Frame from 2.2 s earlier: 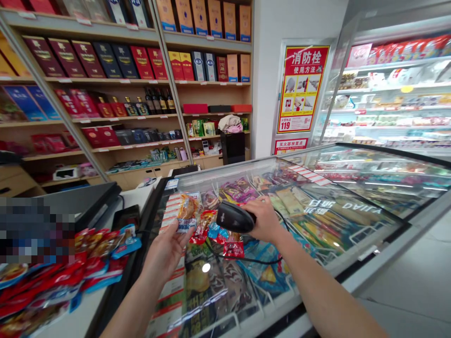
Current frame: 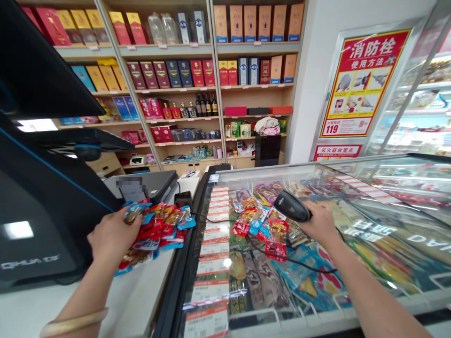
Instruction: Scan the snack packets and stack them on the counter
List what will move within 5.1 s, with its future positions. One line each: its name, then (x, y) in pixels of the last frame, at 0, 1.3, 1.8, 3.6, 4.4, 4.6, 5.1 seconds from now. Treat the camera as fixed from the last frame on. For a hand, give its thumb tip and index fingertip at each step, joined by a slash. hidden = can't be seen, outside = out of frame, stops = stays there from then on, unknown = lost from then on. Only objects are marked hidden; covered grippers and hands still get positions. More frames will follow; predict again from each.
black barcode scanner: (292, 207) (274, 227) (279, 221) (290, 210) (278, 218) (277, 218) (294, 203)
blue snack packet: (135, 211) (223, 212) (224, 212) (245, 223) hidden hidden hidden
blue snack packet: hidden hidden hidden (136, 193) (226, 207) (231, 208) (243, 219)
left hand: (137, 214)/(135, 210) (224, 213)/(226, 204) (228, 212)/(231, 208) (119, 201)/(122, 204) (217, 216)/(218, 211) (222, 219)/(221, 213) (228, 221)/(232, 213)
right hand: (294, 215)/(294, 209) (282, 233)/(277, 225) (286, 227)/(283, 219) (294, 218)/(292, 210) (282, 228)/(278, 220) (278, 229)/(277, 220) (292, 213)/(295, 209)

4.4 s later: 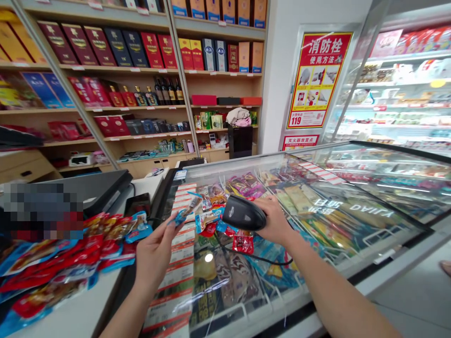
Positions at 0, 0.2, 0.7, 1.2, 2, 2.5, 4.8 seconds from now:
black barcode scanner: (244, 213) (243, 214) (259, 196) (268, 191) (263, 196) (247, 211) (250, 190)
blue snack packet: (187, 209) (193, 209) (208, 219) hidden hidden hidden hidden
red snack packet: hidden hidden hidden hidden (53, 222) (177, 205) (186, 218)
left hand: (175, 222)/(178, 215) (181, 224)/(183, 217) (190, 225)/(195, 214) (190, 226)/(190, 208) (42, 236)/(51, 227) (165, 203)/(170, 196) unknown
right hand: (247, 223)/(244, 215) (244, 225)/(243, 215) (258, 206)/(260, 202) (269, 200)/(271, 195) (265, 204)/(265, 199) (248, 220)/(246, 211) (252, 201)/(254, 196)

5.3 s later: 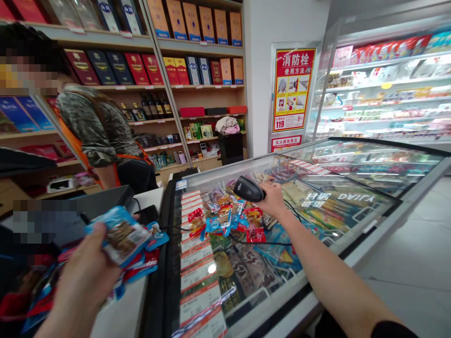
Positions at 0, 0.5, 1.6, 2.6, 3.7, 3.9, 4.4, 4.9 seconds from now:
black barcode scanner: (249, 190) (232, 219) (252, 190) (248, 198) (230, 223) (229, 229) (242, 204) (265, 184)
blue snack packet: (120, 236) (179, 229) (221, 216) (214, 220) hidden hidden hidden hidden
red snack packet: hidden hidden hidden hidden (190, 227) (187, 237) (197, 224) (211, 234)
left hand: (96, 234)/(113, 220) (175, 221)/(182, 212) (218, 222)/(221, 209) (121, 241)/(112, 235) (190, 220)/(191, 216) (192, 225)/(192, 231) (200, 220)/(203, 216) (211, 227)/(212, 209)
right hand: (251, 199)/(252, 193) (239, 225)/(234, 215) (256, 198)/(255, 192) (250, 204)/(250, 196) (237, 224)/(233, 216) (239, 224)/(233, 220) (249, 209)/(245, 200) (266, 191)/(269, 189)

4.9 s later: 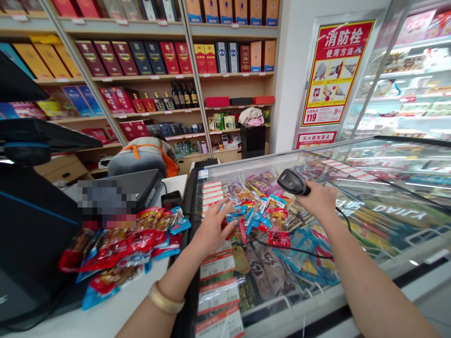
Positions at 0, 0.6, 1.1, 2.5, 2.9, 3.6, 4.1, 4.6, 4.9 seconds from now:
black barcode scanner: (293, 183) (283, 187) (284, 185) (274, 197) (287, 185) (283, 187) (283, 185) (273, 209) (262, 213)
red snack packet: (233, 228) (225, 252) stops
red snack packet: hidden (158, 218) (151, 201) (218, 219) (229, 221) hidden hidden hidden hidden
red snack packet: hidden hidden hidden hidden hidden (149, 220) (139, 204) (171, 212) (183, 213)
left hand: (232, 220)/(234, 202) (162, 216)/(151, 211) (146, 194)/(157, 189) (220, 215)/(227, 210) (223, 221)/(227, 205) (158, 215)/(150, 226) (130, 198)/(138, 198) (184, 201)/(182, 207) (193, 201)/(192, 208)
right hand: (293, 191)/(297, 189) (285, 196)/(287, 191) (284, 195)/(285, 189) (279, 204)/(276, 197) (289, 194)/(291, 190) (288, 198)/(286, 188) (285, 196)/(286, 190) (263, 229)/(257, 209) (257, 232)/(250, 217)

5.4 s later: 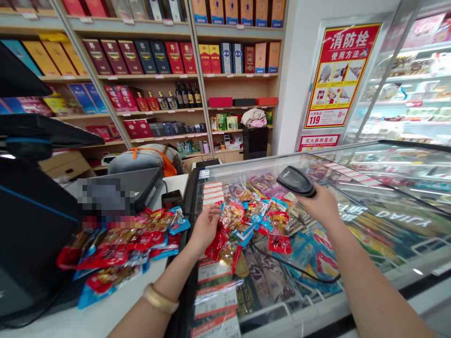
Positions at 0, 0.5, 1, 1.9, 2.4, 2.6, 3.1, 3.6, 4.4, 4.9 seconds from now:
black barcode scanner: (296, 182) (287, 187) (283, 188) (260, 209) (268, 189) (260, 184) (259, 193) (262, 190) (249, 201) (248, 202)
red snack packet: hidden (158, 216) (177, 212) (212, 202) (237, 217) (237, 217) (237, 217) (237, 217) hidden hidden
red snack packet: hidden hidden hidden hidden hidden hidden (146, 218) (153, 200) (199, 201) (204, 202)
left hand: (221, 214)/(219, 210) (171, 211)/(164, 215) unknown
right hand: (291, 192)/(296, 188) (286, 197)/(292, 195) (282, 199)/(284, 194) (259, 221)/(265, 221) (270, 199)/(270, 194) (263, 195)/(263, 190) (263, 202)/(260, 194) (265, 200)/(263, 192) (250, 213)/(252, 208) (250, 212)/(252, 206)

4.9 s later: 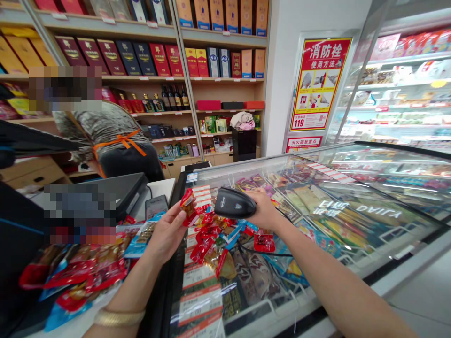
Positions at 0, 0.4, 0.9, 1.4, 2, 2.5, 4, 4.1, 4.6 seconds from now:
black barcode scanner: (235, 204) (253, 185) (251, 187) (248, 189) (233, 204) (231, 205) (255, 183) (255, 183) (248, 191)
red snack packet: (187, 207) (225, 218) (225, 218) (225, 218) hidden hidden hidden hidden hidden
blue snack packet: (142, 238) (142, 238) (153, 227) (165, 217) (182, 205) (186, 206) (238, 221) stops
red snack packet: hidden hidden hidden hidden hidden hidden (119, 262) (121, 246) (180, 207)
left hand: (188, 210)/(192, 199) (217, 227)/(223, 211) (158, 226)/(138, 235) unknown
right hand: (237, 214)/(239, 208) (252, 196)/(255, 194) (252, 198)/(254, 194) (249, 198)/(252, 194) (237, 213)/(237, 206) (236, 214)/(237, 208) (255, 193)/(258, 190) (255, 193)/(258, 190) (248, 202)/(247, 197)

